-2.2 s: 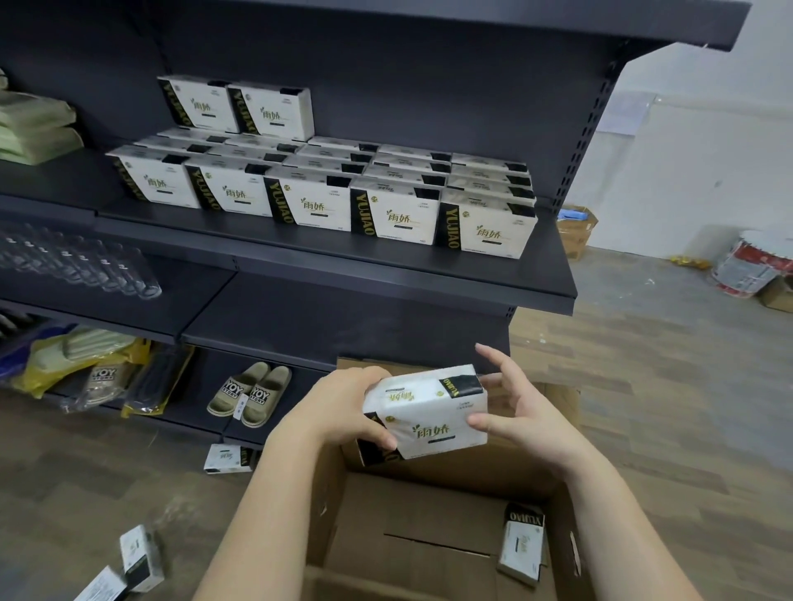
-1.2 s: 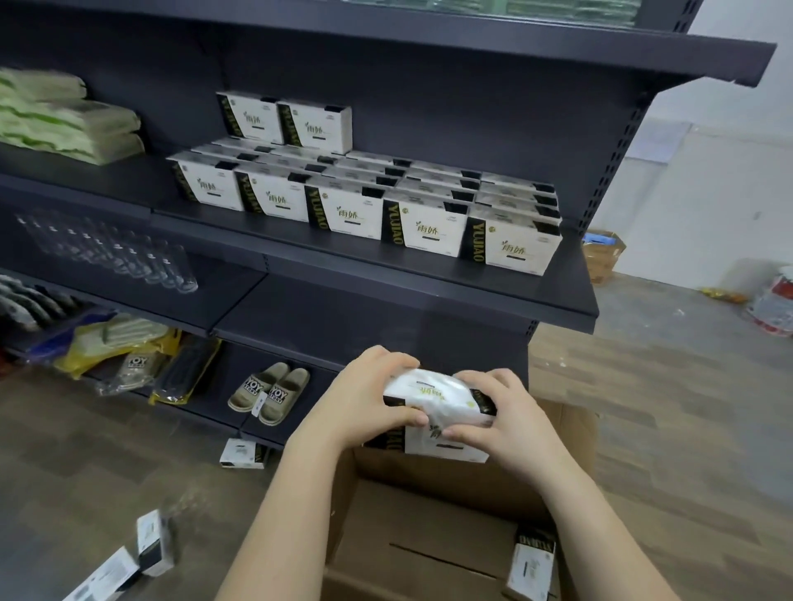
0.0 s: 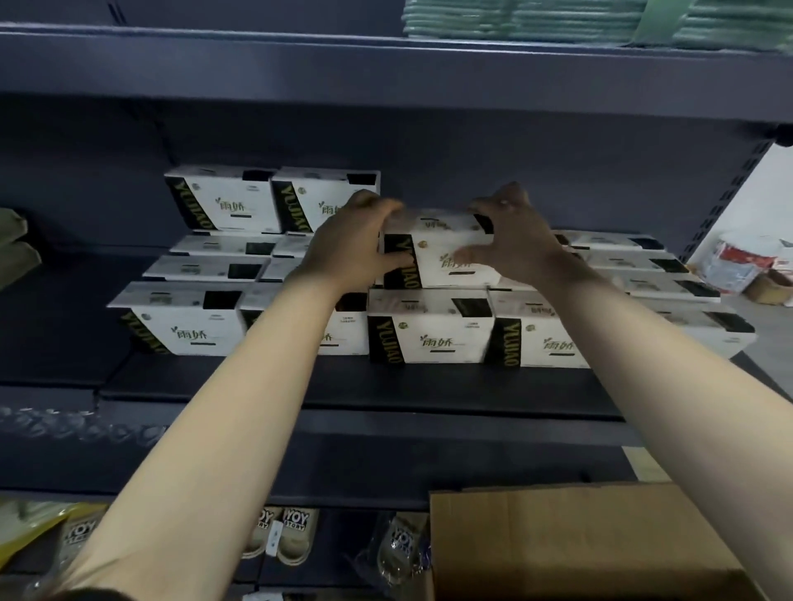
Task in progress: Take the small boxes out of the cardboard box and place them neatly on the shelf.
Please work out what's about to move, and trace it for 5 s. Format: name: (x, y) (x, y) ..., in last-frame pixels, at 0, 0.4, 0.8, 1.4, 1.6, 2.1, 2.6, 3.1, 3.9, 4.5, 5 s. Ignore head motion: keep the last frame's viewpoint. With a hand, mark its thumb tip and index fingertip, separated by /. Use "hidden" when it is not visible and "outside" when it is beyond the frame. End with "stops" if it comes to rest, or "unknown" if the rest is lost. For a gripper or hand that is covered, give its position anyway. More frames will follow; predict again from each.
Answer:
small white and black box: (440, 252) (426, 229) (424, 221) (421, 212) (420, 207) (424, 203) (429, 208) stops
left hand: (409, 257)/(400, 204) (392, 253)/(381, 192) (391, 254)/(376, 197) (387, 258)/(374, 204) (386, 262)/(374, 207) (378, 273)/(365, 219) (399, 323)/(386, 256) (563, 538)/(535, 432) outside outside outside
right hand: (451, 262)/(466, 205) (435, 248)/(455, 193) (431, 237)/(452, 186) (437, 230)/(456, 181) (437, 224)/(455, 186) (463, 238)/(450, 221) (454, 266)/(463, 237) (616, 506)/(619, 423) outside outside outside

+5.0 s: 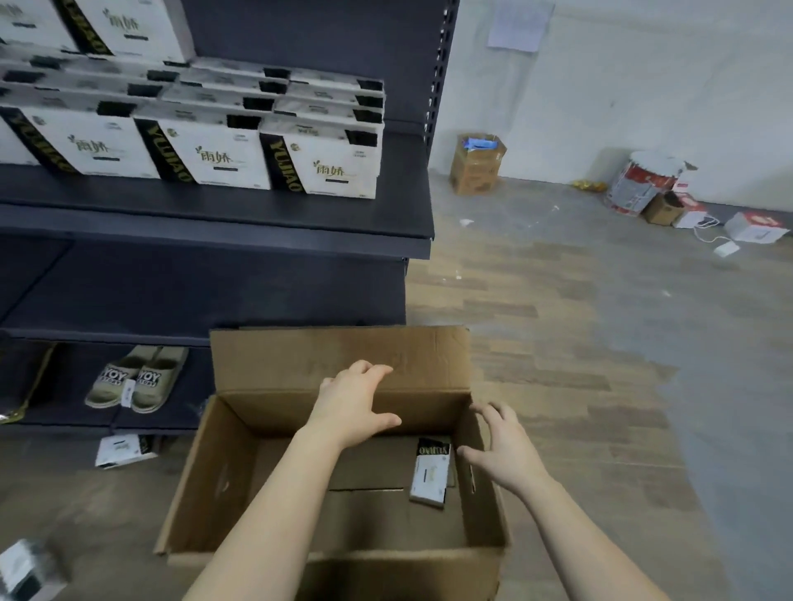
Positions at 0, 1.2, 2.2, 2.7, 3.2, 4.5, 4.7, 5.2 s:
small white and black box: (431, 472) (431, 472) (430, 471) (418, 435) (447, 385) (437, 338) (422, 305) (425, 268)
left hand: (401, 413)/(392, 361) (393, 463)/(382, 428) (386, 474)/(377, 442) (397, 459)/(386, 418) (430, 400)/(410, 358) (422, 351)/(397, 271) (421, 353)/(314, 284) (429, 323)/(395, 295)
right hand: (458, 448)/(470, 404) (423, 475)/(435, 447) (410, 487)/(433, 454) (401, 457)/(425, 409) (424, 409)/(461, 355) (457, 327)/(461, 285) (462, 311)/(469, 281) (435, 328)/(422, 315)

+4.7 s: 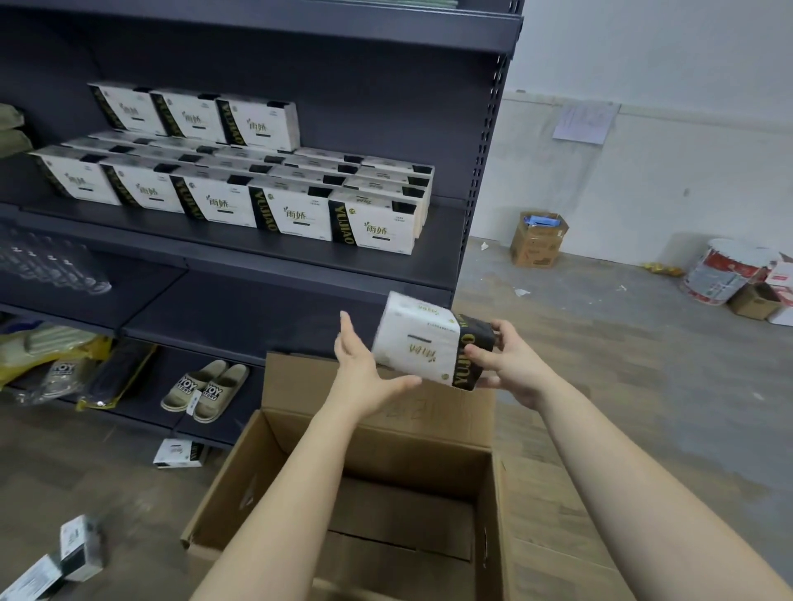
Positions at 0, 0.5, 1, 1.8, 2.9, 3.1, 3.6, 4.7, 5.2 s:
small white and black box: (431, 342) (431, 308) (416, 341) (292, 298) (266, 166) (271, 156) (293, 154) (325, 130) (327, 131)
left hand: (420, 379)/(345, 311) (426, 350)/(406, 328) (387, 351)/(385, 325) (272, 301)/(281, 262) (245, 160)/(249, 116) (233, 147)/(237, 104) (226, 151)/(233, 119) (253, 150)/(259, 128) (256, 157)/(263, 134)
right hand: (464, 351)/(477, 328) (434, 358)/(431, 351) (439, 355)/(438, 297) (297, 307)/(312, 268) (274, 175)/(292, 132) (285, 167)/(303, 127) (297, 172)/(310, 126) (326, 149)/(347, 116) (335, 157)/(339, 138)

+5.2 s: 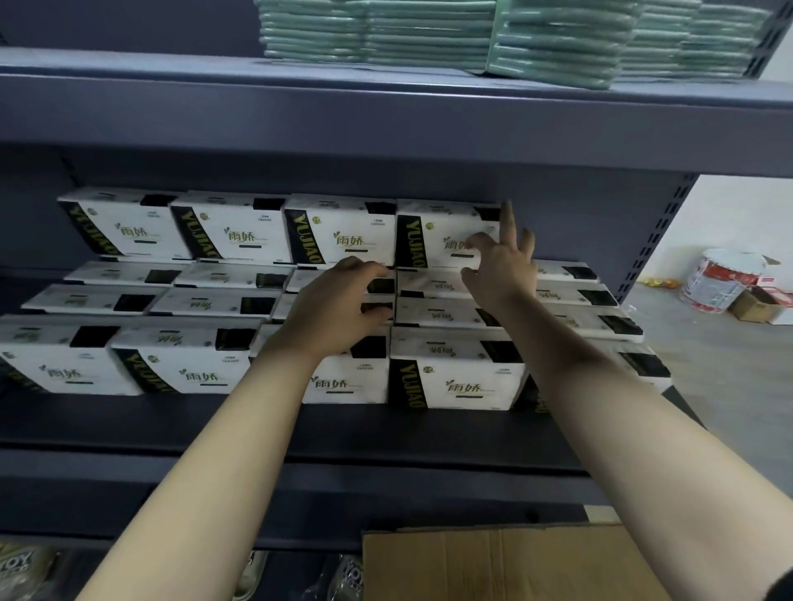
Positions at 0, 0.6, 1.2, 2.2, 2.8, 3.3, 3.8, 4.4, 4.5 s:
left hand: (390, 306)/(388, 265) (418, 428)/(403, 366) outside unknown
right hand: (472, 273)/(470, 245) (497, 372)/(501, 341) outside/(285, 539) unknown

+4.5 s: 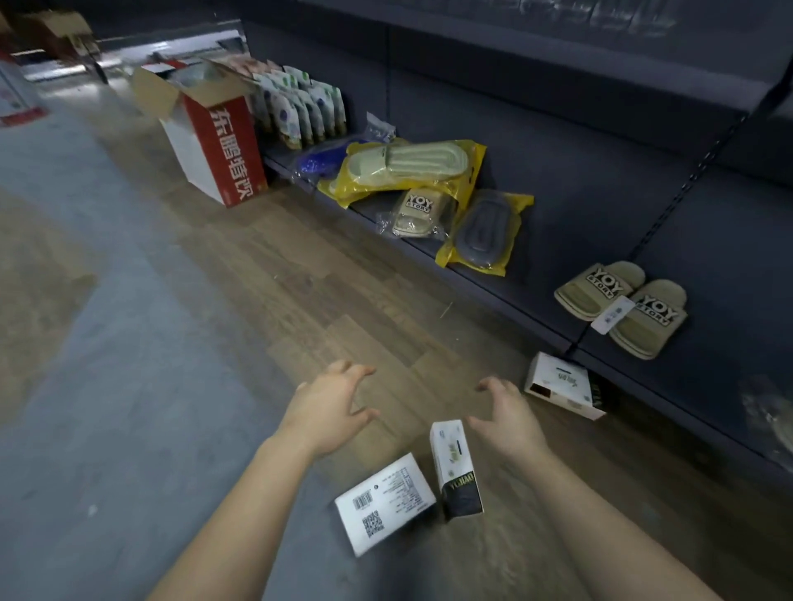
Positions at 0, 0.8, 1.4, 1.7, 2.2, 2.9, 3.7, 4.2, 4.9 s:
small white and black box: (456, 468) (452, 472) (454, 454) (469, 400) (651, 43) hidden hidden hidden hidden
left hand: (379, 405)/(373, 360) (387, 473)/(385, 427) (388, 473)/(388, 428) (401, 432)/(399, 384) (569, 45)/(545, 1) unknown
right hand: (465, 415)/(476, 388) (447, 482)/(467, 456) (453, 478)/(474, 449) (474, 425)/(495, 391) (688, 86)/(718, 21) unknown

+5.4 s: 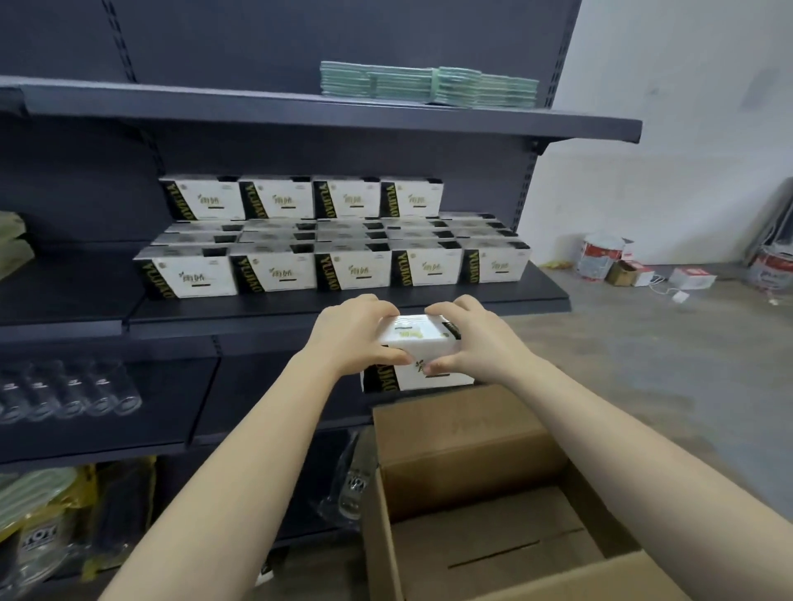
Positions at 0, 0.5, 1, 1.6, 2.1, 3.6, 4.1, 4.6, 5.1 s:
small white and black box: (418, 353) (437, 290) (465, 250) (484, 224) (472, 208) (467, 199) (467, 199) (467, 199) hidden
left hand: (413, 355)/(400, 314) (439, 286)/(426, 258) (434, 251)/(425, 218) (469, 252)/(455, 234) (459, 242)/(446, 226) (457, 238)/(444, 224) (430, 272)/(410, 254) (326, 365)/(282, 323) outside
right hand: (419, 370)/(423, 308) (440, 300)/(446, 257) (466, 258)/(476, 221) (492, 238)/(499, 198) (482, 226)/(486, 190) (480, 222)/(477, 207) (441, 249)/(433, 232) (346, 330)/(327, 300) (229, 576)/(200, 514)

